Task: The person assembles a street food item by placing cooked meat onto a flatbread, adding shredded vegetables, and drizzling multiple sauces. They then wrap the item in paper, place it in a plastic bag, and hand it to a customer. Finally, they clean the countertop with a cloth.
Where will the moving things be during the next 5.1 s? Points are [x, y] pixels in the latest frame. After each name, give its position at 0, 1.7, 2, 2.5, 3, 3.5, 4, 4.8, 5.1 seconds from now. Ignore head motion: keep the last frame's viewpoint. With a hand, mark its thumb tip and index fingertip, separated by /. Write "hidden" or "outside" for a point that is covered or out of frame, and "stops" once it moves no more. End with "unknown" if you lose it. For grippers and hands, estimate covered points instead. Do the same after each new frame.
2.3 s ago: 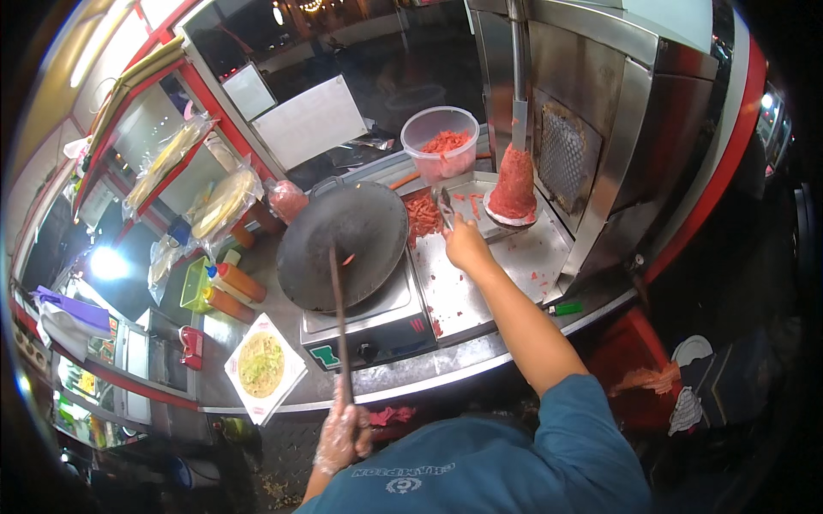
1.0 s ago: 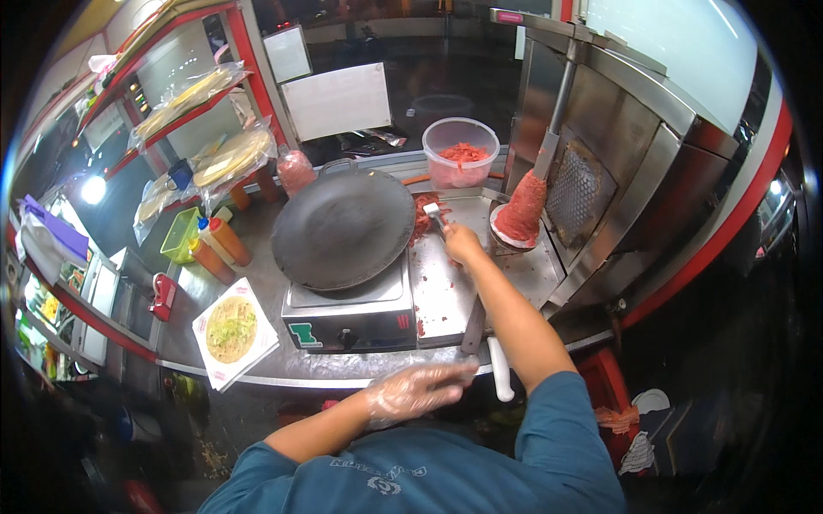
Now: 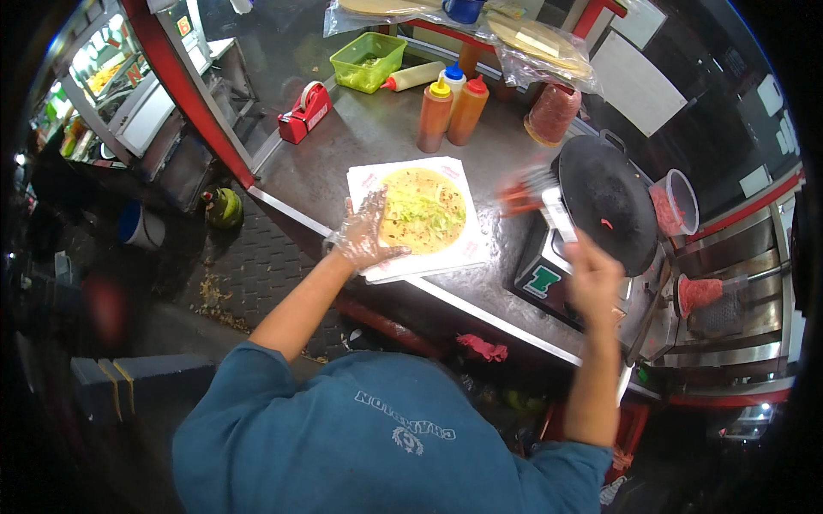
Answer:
metal serving tongs: [556, 212] [608, 247] [467, 247] [645, 280] [645, 243] [653, 253] [522, 231] [460, 246] [466, 243]
bunch of red meat strips: [517, 198] [410, 225] stops
bunch of red meat strips: hidden hidden hidden hidden hidden [645, 241] [497, 197] [400, 212] [394, 209]
left hand: [405, 255]/[382, 191] [414, 346]/[421, 341] [456, 366]/[463, 365] [423, 351]/[424, 339] [456, 361]/[456, 345] [408, 332]/[408, 320] [385, 238]/[375, 186] [391, 234]/[391, 219] [379, 225]/[374, 218]
right hand: [571, 246]/[571, 232] [610, 269]/[619, 258] [489, 280]/[499, 265] [644, 292]/[642, 288] [634, 257]/[634, 251] [649, 268]/[648, 262] [535, 262]/[537, 245] [467, 276]/[476, 257] [470, 272]/[478, 253]

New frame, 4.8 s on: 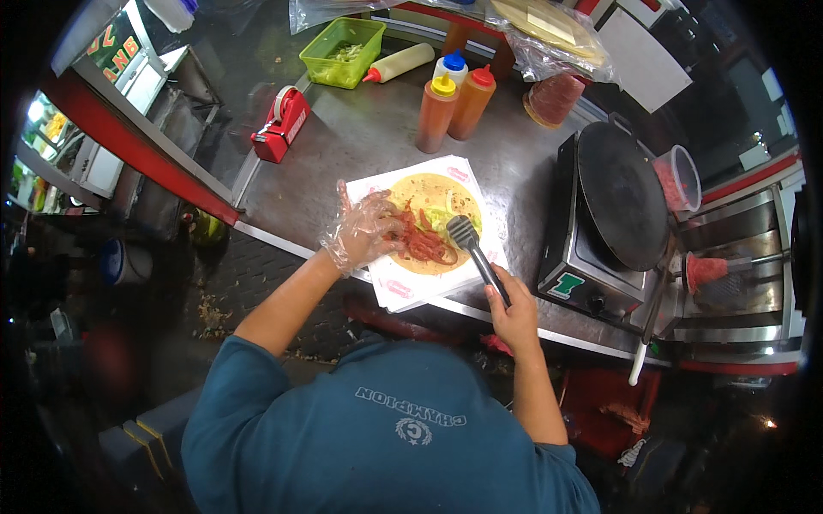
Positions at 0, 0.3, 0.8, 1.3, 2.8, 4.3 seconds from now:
metal serving tongs: [478, 257] [482, 251] [452, 235] [460, 243] [480, 259] [409, 237]
left hand: [400, 250]/[397, 234] [386, 244]/[379, 236] [324, 256]/[326, 257] [396, 219]/[394, 208] [388, 207]/[381, 200] [326, 230]/[327, 219]
right hand: [490, 288]/[496, 266] [491, 282]/[496, 260] [463, 269]/[469, 242] [468, 278]/[477, 254] [484, 292]/[495, 268] [423, 267]/[431, 239]

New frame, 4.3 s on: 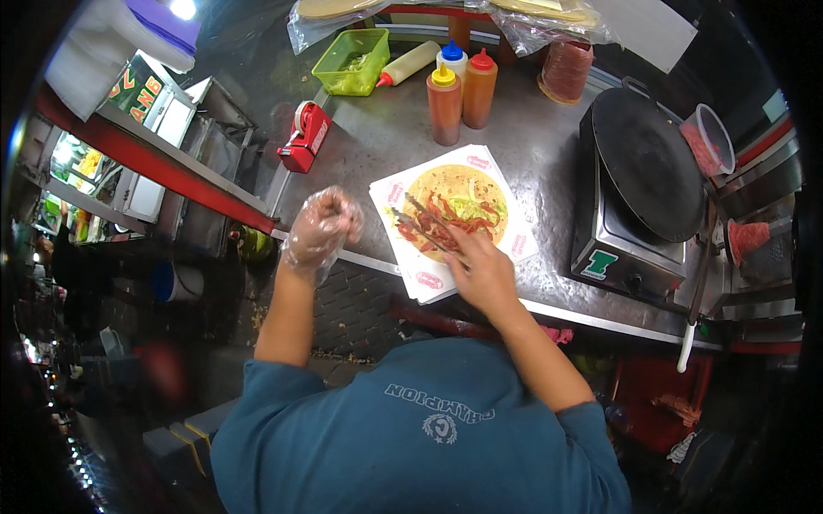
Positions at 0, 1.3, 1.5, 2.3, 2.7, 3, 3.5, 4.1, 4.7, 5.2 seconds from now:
metal serving tongs: [432, 229] [500, 246] [641, 223] [676, 196] [706, 202] [623, 203] [585, 240] [715, 232] hidden hidden
small bunch of red meat strips: hidden hidden hidden [663, 177] [697, 182] [588, 176] [480, 221] hidden hidden hidden
yellow-capped red sauce bottle: [445, 107] [445, 107] [445, 107] [445, 107] [445, 107] [445, 107] [445, 107] [445, 107] [546, 226] [521, 205]
left hand: [344, 226]/[346, 217] [404, 217]/[400, 211] [391, 215]/[384, 209] [353, 212]/[349, 205] [362, 220]/[357, 219] [403, 212]/[401, 206] [422, 212]/[425, 204] [447, 117]/[397, 95] [421, 315]/[444, 289] [438, 244]/[467, 258]
right hand: [449, 257]/[454, 228] [513, 283]/[524, 257] [636, 274]/[649, 251] [676, 212]/[671, 204] [703, 222]/[704, 212] [635, 248]/[638, 226] [583, 284]/[592, 268] [704, 254]/[711, 246] [539, 215]/[570, 198] [484, 200]/[514, 178]

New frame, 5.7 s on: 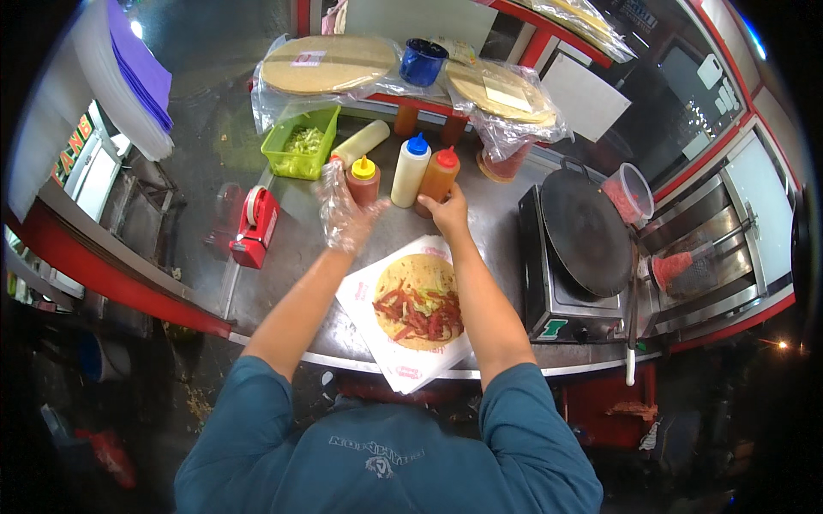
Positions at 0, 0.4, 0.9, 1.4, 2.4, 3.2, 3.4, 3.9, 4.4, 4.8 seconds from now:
red-capped orange sauce bottle: [437, 180] [491, 291] [528, 282] [517, 267] [432, 281] [511, 278] [514, 293] [493, 256] [380, 337] [402, 350]
left hand: [387, 201]/[349, 164] [419, 383]/[458, 348] [371, 401]/[381, 382] [373, 401]/[380, 385] [352, 393]/[357, 378] [404, 404]/[411, 391] [419, 405]/[427, 393] [431, 388]/[441, 384] [404, 347]/[396, 290] [409, 372]/[410, 309]
right hand: [418, 200]/[437, 178] [498, 279]/[493, 254] [518, 275]/[534, 261] [506, 262]/[518, 248] [435, 272]/[449, 253] [504, 270]/[520, 254] [511, 281]/[527, 264] [479, 252]/[494, 238] [433, 335]/[439, 303] [411, 352]/[416, 327]

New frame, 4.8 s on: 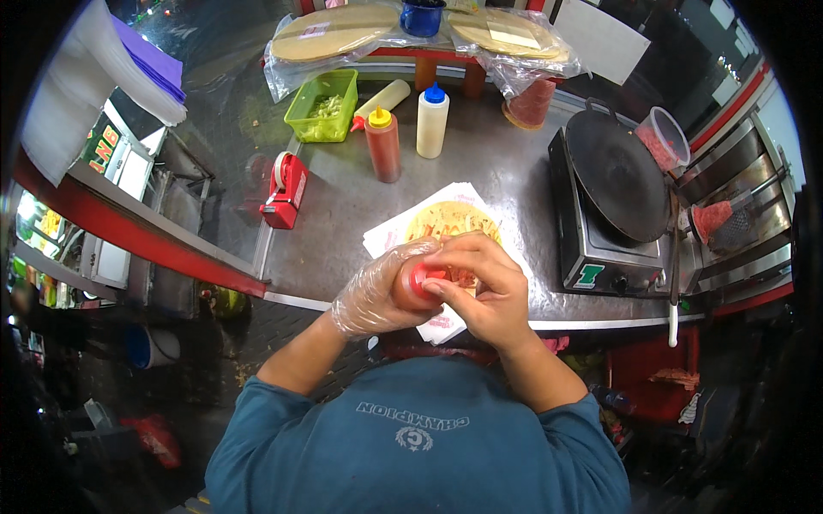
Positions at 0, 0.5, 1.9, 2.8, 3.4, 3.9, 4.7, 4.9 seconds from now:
red-capped orange sauce bottle: [418, 284] [429, 281] [357, 161] stops
blue-capped white sauce bottle: [432, 122] [432, 122] [441, 200] [549, 227] [552, 196] [500, 183] [499, 200] [537, 215]
left hand: [435, 316]/[433, 248] [443, 300]/[441, 250] [458, 242]/[447, 193] [371, 353]/[372, 337] [337, 377]/[335, 375] [333, 356]/[332, 355] [372, 351]/[376, 347] [414, 333]/[431, 337]
right hand: [428, 288]/[433, 260] [500, 284]/[502, 272] [453, 209]/[458, 175] [540, 224]/[555, 210] [542, 189]/[555, 180] [487, 182]/[501, 172] [482, 196]/[500, 181] [506, 212]/[523, 201]

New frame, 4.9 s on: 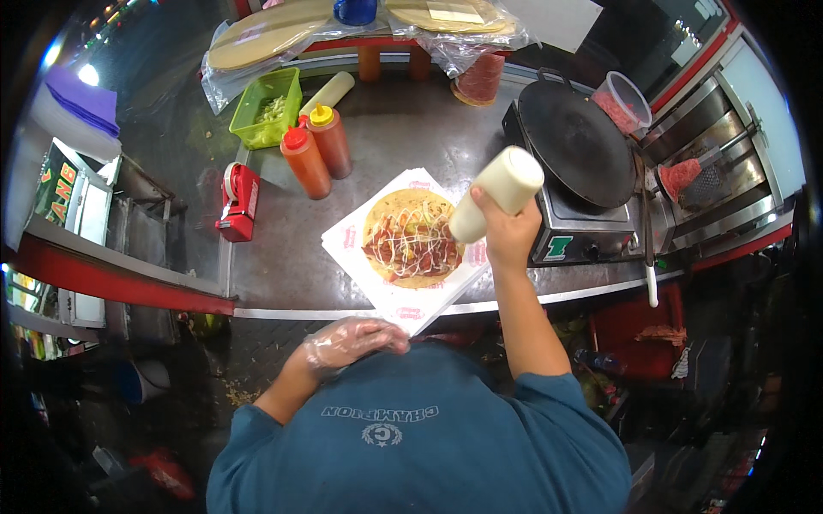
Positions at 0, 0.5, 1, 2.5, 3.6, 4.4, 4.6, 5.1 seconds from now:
blue-capped white sauce bottle: [495, 195] [284, 199] [282, 188] stops
cheese slice in clear plastic wrapper: [454, 10] [454, 10] [454, 10] [404, 211] [366, 225] [359, 219] [378, 228] [384, 231]
left hand: [386, 331]/[404, 331] [316, 200]/[276, 186] [342, 271]/[313, 247] [378, 212]/[387, 205] [363, 227]/[365, 222] [361, 220]/[351, 212] [375, 225]/[360, 213] [372, 237]/[366, 217]
right hand: [463, 195]/[479, 182] [412, 205]/[403, 188] [359, 79]/[361, 75] [449, 192]/[461, 185] [479, 187]/[471, 167] [476, 214]/[461, 201] [406, 247]/[407, 208] [431, 218]/[393, 205]

